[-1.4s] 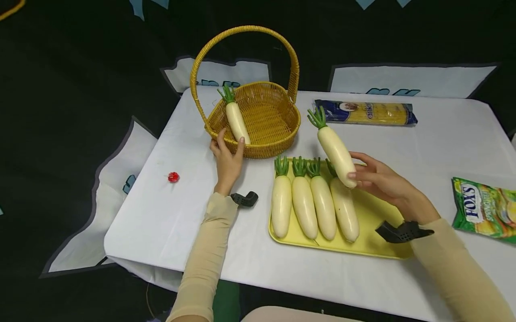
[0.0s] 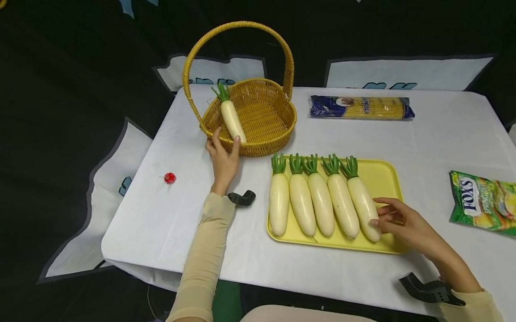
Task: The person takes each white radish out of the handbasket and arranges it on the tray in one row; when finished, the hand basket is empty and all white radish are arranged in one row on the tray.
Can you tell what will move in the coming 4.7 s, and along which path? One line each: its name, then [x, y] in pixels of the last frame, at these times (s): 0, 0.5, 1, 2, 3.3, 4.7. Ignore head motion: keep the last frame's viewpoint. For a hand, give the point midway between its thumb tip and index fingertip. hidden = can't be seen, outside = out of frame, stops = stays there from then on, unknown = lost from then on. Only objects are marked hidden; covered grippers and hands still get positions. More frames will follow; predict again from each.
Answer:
white radish with green top: [232, 120] [232, 120] [232, 120] [232, 120] [230, 118] [269, 96]
right hand: [366, 208] [361, 186] [314, 124] [236, 104] [229, 128] [269, 97]

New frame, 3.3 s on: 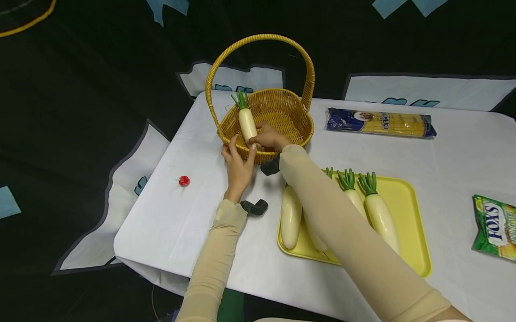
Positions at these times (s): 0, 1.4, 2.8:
white radish with green top: [248, 125] [289, 106] [406, 221]
right hand: [245, 134] [288, 107] [402, 220]

